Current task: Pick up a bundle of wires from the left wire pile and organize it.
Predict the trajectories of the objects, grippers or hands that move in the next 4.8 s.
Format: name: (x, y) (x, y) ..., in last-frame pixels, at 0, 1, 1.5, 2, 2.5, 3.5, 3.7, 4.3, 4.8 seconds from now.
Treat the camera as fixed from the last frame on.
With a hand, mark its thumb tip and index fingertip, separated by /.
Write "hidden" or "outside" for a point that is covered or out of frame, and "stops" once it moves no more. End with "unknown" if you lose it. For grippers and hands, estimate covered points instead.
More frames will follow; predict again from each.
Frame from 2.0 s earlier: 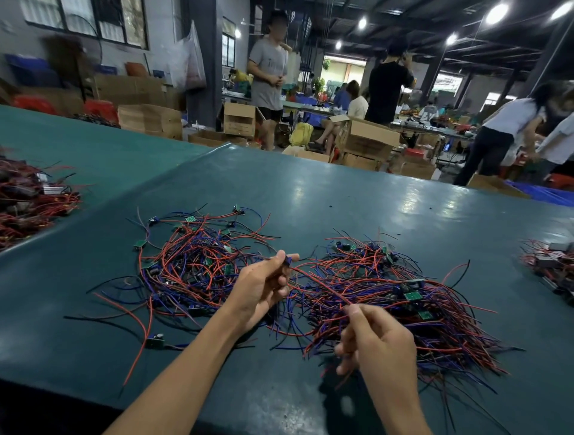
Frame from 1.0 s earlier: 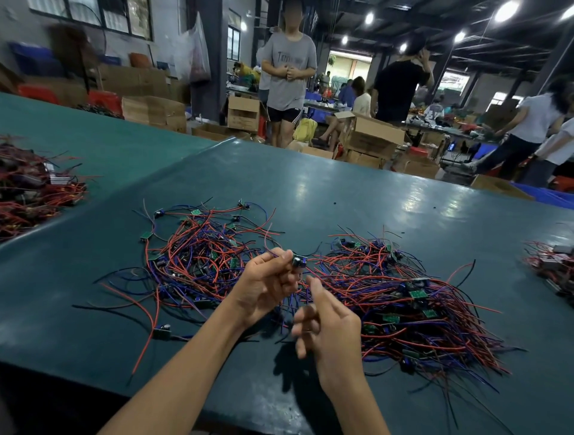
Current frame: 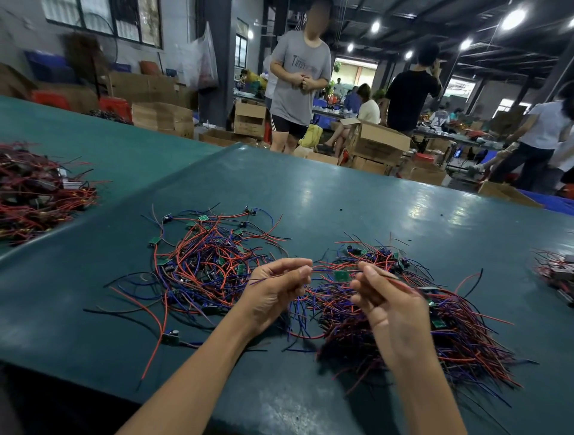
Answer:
small circuit board with red and blue wires: hidden hidden hidden hidden (256, 234) (331, 257) (329, 275) (369, 243) (388, 241)
left hand: (309, 274)/(313, 266) (343, 289)/(341, 292) (256, 250)/(252, 247) (252, 261)/(237, 266) (262, 236)/(255, 237) (329, 265)/(333, 236) (319, 279)/(324, 243) (271, 270)/(280, 253) (255, 287)/(259, 275)
right hand: (364, 274)/(357, 267) (476, 304)/(467, 297) (359, 303)/(354, 299) (297, 340)/(289, 331) (300, 338)/(291, 328) (339, 267)/(314, 276) (334, 273)/(324, 264) (374, 240)/(367, 242) (388, 236)/(385, 235)

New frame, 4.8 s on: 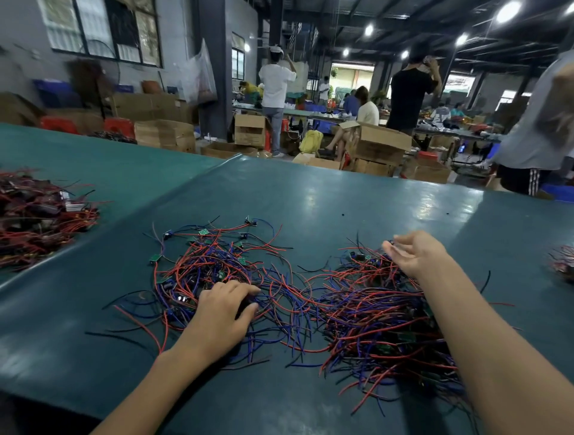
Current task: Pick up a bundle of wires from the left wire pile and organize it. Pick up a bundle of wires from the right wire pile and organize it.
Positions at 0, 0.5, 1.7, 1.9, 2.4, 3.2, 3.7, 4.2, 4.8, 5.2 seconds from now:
small circuit board with red and blue wires: (391, 246) (383, 254) stops
small circuit board with red and blue wires: hidden hidden (238, 258) (234, 221) (277, 242) (293, 301) (302, 311) (317, 309) (311, 321) (300, 312)
left hand: (256, 301)/(260, 287) (246, 284)/(241, 265) (234, 266)/(231, 255) (241, 223)/(240, 218) (276, 243)/(281, 240) (297, 290)/(308, 300) (305, 299)/(316, 304) (316, 312)/(318, 319) (310, 317)/(316, 324) (305, 303)/(313, 304)
right hand: (391, 240)/(388, 239) (283, 312)/(277, 304) (271, 338)/(267, 329) (271, 339)/(265, 328) (292, 319)/(289, 305) (313, 313)/(307, 289) (304, 301)/(300, 304) (318, 287)/(311, 304) (356, 254)/(352, 267) (355, 243)/(350, 247)

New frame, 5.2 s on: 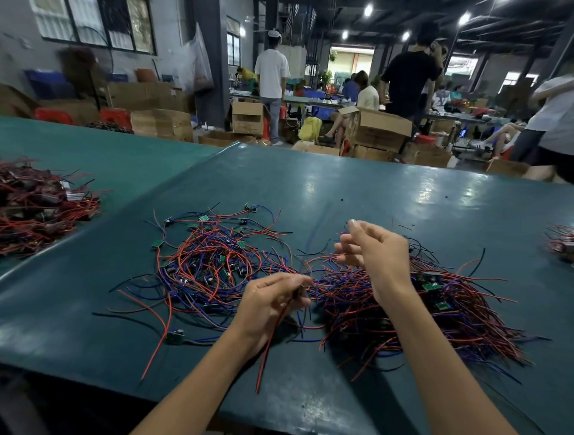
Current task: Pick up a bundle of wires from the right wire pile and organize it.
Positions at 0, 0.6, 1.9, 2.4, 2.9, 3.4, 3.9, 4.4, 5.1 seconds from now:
small circuit board with red and blue wires: (299, 291) (296, 269) (277, 258) (305, 269) (311, 277) (316, 281) (321, 288) (375, 274) hidden
left hand: (303, 282)/(311, 283) (290, 263)/(305, 273) (282, 263)/(293, 270) (304, 279)/(310, 288) (309, 290)/(313, 299) (311, 294)/(303, 299) (318, 301)/(305, 302) (337, 293)/(336, 290) (337, 275)/(342, 271)
right hand: (352, 224)/(347, 228) (287, 287)/(280, 294) (327, 322)/(313, 351) (309, 271)/(305, 288) (314, 277)/(320, 293) (315, 285)/(299, 281) (326, 285)/(315, 271) (443, 262)/(428, 260) (503, 279)/(503, 272)

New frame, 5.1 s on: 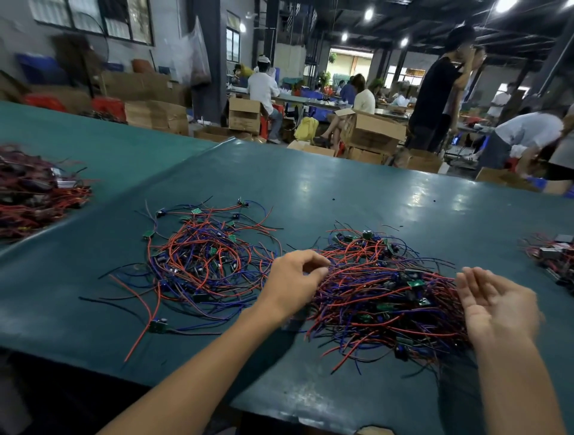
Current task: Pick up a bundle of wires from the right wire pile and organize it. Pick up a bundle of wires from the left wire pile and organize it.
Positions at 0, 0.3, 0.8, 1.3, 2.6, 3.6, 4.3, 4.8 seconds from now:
small circuit board with red and blue wires: hidden hidden hidden (220, 254) (275, 229) (354, 212) hidden hidden
left hand: (325, 270)/(330, 266) (243, 231)/(241, 232) (210, 246)/(201, 257) (222, 252)/(215, 255) (271, 234)/(285, 227) (286, 265)/(300, 264) (254, 214)/(261, 215) (246, 248)/(236, 244)
right hand: (480, 278)/(480, 271) (357, 304)/(356, 293) (322, 330)/(313, 327) (324, 329)/(315, 328) (323, 328)/(316, 328) (368, 201)/(365, 204) (290, 264)/(282, 266) (267, 302)/(268, 302)

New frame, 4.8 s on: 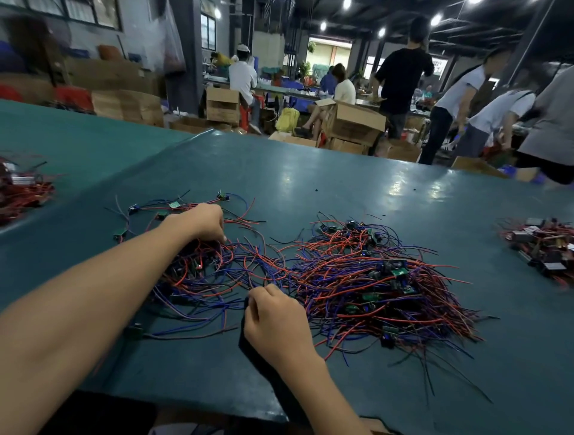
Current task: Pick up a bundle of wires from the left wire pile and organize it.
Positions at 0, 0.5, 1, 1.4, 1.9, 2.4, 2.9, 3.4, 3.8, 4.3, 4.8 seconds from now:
small circuit board with red and blue wires: (222, 240) (232, 189) (243, 174) (267, 202) (296, 263) (293, 280) (293, 284) (285, 281) (268, 257) (266, 251) (259, 248)
left hand: (226, 244)/(217, 240) (228, 188)/(236, 171) (234, 174)/(234, 158) (256, 203)/(259, 188) (292, 255)/(298, 266) (297, 271)/(305, 282) (298, 273)/(303, 285) (292, 270)/(301, 281) (269, 244)/(281, 247) (275, 250)/(288, 261) (270, 256)/(279, 264)
right hand: (250, 299)/(251, 299) (248, 301)/(247, 299) (251, 297)/(248, 285) (293, 233)/(283, 254) (303, 247)/(292, 251) (295, 258)/(289, 271) (315, 225)/(310, 240) (348, 189)/(342, 210) (262, 266)/(263, 280) (276, 264)/(264, 276) (276, 273)/(267, 293)

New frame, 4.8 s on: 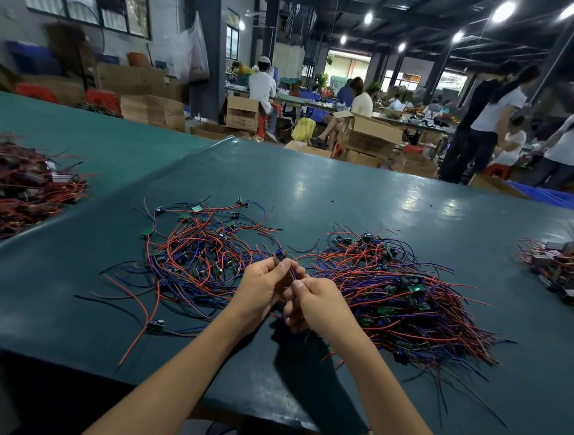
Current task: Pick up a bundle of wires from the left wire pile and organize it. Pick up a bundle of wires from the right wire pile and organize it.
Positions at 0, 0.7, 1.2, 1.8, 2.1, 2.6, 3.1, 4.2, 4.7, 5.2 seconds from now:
small circuit board with red and blue wires: (280, 255) (274, 258) (279, 259) (283, 249) (282, 249) (274, 254) (280, 255) (386, 269) stops
left hand: (290, 263)/(298, 271) (281, 265)/(289, 271) (284, 266)/(291, 267) (278, 249)/(293, 243) (277, 247)/(295, 244) (272, 244)/(283, 246) (280, 245)/(285, 247) (272, 239)/(272, 241) (234, 261)/(237, 258) (239, 253)/(235, 237)
right hand: (295, 280)/(285, 299) (309, 315)/(296, 329) (311, 317)/(304, 309) (319, 320)/(312, 324) (322, 320)/(314, 325) (318, 313)/(318, 351) (345, 311)/(338, 339) (479, 255)/(552, 245) (289, 311)/(286, 310) (290, 311)/(286, 311)

